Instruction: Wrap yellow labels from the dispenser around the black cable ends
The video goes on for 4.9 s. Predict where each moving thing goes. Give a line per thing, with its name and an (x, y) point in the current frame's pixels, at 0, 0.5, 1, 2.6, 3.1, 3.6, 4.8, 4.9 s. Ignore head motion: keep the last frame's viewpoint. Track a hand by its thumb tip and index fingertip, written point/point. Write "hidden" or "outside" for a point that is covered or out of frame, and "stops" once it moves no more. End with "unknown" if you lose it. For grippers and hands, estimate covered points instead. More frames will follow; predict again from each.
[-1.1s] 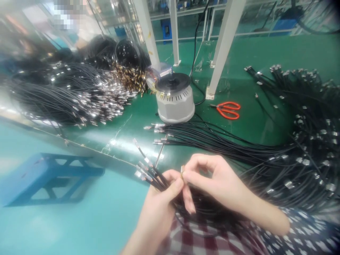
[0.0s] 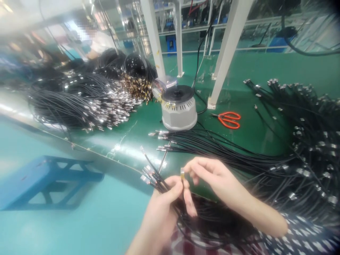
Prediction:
bundle of black cables with metal plugs: (161, 186) (162, 181) (162, 181) (158, 179) (157, 180) (157, 181) (159, 183) (160, 184)
small yellow label: (183, 178) (166, 180) hidden hidden hidden hidden hidden hidden
small yellow label: hidden hidden hidden hidden (161, 102) (181, 133) (189, 180) (189, 180)
small yellow label: hidden hidden hidden (163, 102) (173, 113) (188, 129) (210, 166) (214, 165)
left hand: (185, 180)/(187, 190) (181, 177)/(185, 170) (185, 183)/(187, 175) (184, 177)/(181, 181) unknown
right hand: (187, 164)/(185, 175) (180, 210)/(187, 198) outside/(178, 247) (168, 102)/(165, 109) (165, 99)/(162, 97) (183, 119)/(177, 141) (191, 184)/(192, 168) (191, 182)/(196, 172)

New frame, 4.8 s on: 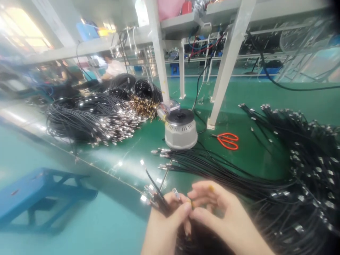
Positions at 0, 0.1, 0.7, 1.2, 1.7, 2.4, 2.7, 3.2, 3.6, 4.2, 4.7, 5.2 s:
bundle of black cables with metal plugs: (162, 205) (163, 206) (167, 213) (167, 214) (168, 214) (167, 204) (167, 205) (166, 205) (167, 205) (171, 212) (178, 211) (171, 213)
small yellow label: (191, 203) (192, 203) (196, 204) (196, 205) (195, 205) (193, 200) (193, 204) (192, 203) (191, 205) (161, 253) outside outside
small yellow label: (211, 188) (215, 188) (214, 180) (211, 179) (210, 178) (212, 175) (212, 173) (217, 178) (206, 173) (223, 172) (199, 167) (205, 187)
left hand: (193, 201)/(187, 205) (194, 203)/(188, 203) (197, 211)/(190, 195) (199, 211)/(194, 195) (198, 211)/(194, 196) (197, 210)/(187, 208) (195, 204)/(190, 211) (197, 209)/(188, 213) (195, 207)/(190, 216) (196, 220)/(208, 243) (211, 236)/(214, 227) (197, 211)/(192, 206)
right hand: (193, 207)/(194, 190) (193, 205)/(198, 195) (197, 206)/(202, 194) (198, 205)/(201, 195) (197, 203)/(200, 195) (196, 199)/(200, 186) (195, 199)/(203, 184) (196, 201)/(210, 194) (191, 198)/(198, 184) (202, 194)/(208, 192) (180, 190)/(190, 182) (198, 236)/(199, 206)

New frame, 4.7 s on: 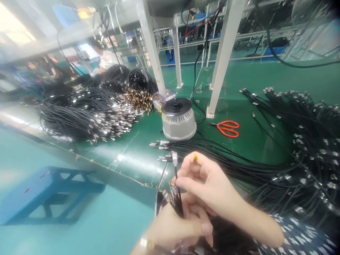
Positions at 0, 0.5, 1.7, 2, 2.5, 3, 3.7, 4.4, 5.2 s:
bundle of black cables with metal plugs: (176, 202) (169, 204) (179, 212) (171, 204) (176, 216) (178, 220) (178, 219) (172, 211) (171, 210)
small yellow label: (150, 245) (146, 251) hidden hidden hidden hidden hidden hidden hidden
small yellow label: (195, 158) (203, 177) hidden hidden (202, 198) (197, 205) (197, 204) (199, 200) (194, 197)
left hand: (209, 224)/(213, 214) (195, 200)/(191, 195) (207, 203)/(201, 211) (200, 198)/(193, 204) (205, 205)/(193, 184) (208, 210)/(199, 186) (204, 204)/(201, 189) (204, 206)/(195, 213) (196, 201)/(197, 215)
right hand: (176, 182)/(186, 173) (197, 224)/(197, 195) (198, 191)/(212, 231) (201, 188)/(198, 180) (201, 202)/(208, 187) (198, 206)/(209, 191) (199, 205)/(210, 193) (200, 199)/(213, 187) (197, 195)/(215, 188)

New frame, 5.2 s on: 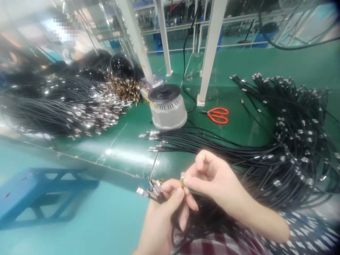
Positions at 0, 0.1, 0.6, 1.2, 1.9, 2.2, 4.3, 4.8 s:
bundle of black cables with metal plugs: (159, 197) (158, 198) (160, 200) (158, 195) (152, 181) (159, 177) hidden (155, 175)
left hand: (184, 186)/(186, 199) (187, 188)/(183, 195) (188, 193)/(185, 203) (179, 188)/(185, 201) (171, 169)/(183, 177) (180, 169)/(187, 185) unknown
right hand: (185, 181)/(203, 171) (185, 180)/(205, 173) (182, 185)/(198, 174) (182, 175)/(186, 172) (166, 247)/(165, 241) (184, 248)/(184, 237) (152, 110)/(153, 116) (152, 113)/(150, 115)

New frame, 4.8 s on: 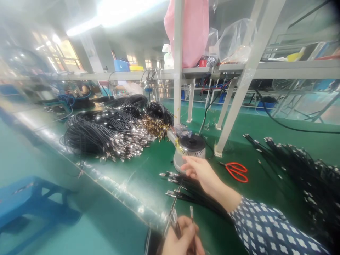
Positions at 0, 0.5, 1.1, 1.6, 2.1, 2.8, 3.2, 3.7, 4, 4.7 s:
bundle of black cables with metal plugs: (177, 229) (176, 228) (176, 228) (176, 226) (176, 228) (176, 226) (176, 227) outside outside outside
small yellow label: hidden hidden hidden hidden hidden (185, 152) (185, 152) (231, 246) outside outside
small yellow label: hidden hidden (181, 149) (181, 145) (198, 148) (196, 146) (198, 145) outside outside (219, 237)
left hand: (195, 220)/(194, 230) (194, 220)/(195, 230) (195, 219)/(194, 230) (196, 219)/(195, 231) (196, 219)/(195, 231) (196, 220)/(195, 231) (196, 220)/(195, 231) (215, 250)/(207, 254) outside outside
right hand: (185, 158)/(182, 160) (184, 149)/(180, 153) (185, 149)/(180, 154) (187, 141)/(184, 141) (189, 154)/(191, 147) (187, 150)/(189, 146) (189, 149)/(192, 144) (231, 218)/outside (233, 240)/outside (226, 254)/outside

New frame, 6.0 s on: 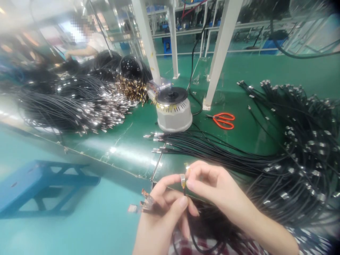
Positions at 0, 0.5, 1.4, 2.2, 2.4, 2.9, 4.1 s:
bundle of black cables with metal plugs: (155, 207) (155, 204) (157, 197) (158, 198) (159, 195) (169, 192) (149, 202)
small yellow label: (184, 186) (182, 185) (182, 187) (183, 190) (184, 192) (142, 243) hidden
small yellow label: (187, 167) (186, 166) (186, 171) (182, 164) (178, 166) (187, 165) (199, 189)
left hand: (188, 195)/(181, 181) (185, 188)/(181, 181) (185, 188)/(182, 199) (189, 193)/(182, 203) (186, 194)/(185, 206) (198, 190)/(197, 200) (179, 190)/(181, 194)
right hand: (185, 182)/(193, 190) (184, 183)/(191, 190) (183, 180)/(191, 192) (180, 190)/(184, 192) (183, 189)/(185, 195) (186, 177)/(191, 169) (202, 167)/(197, 174)

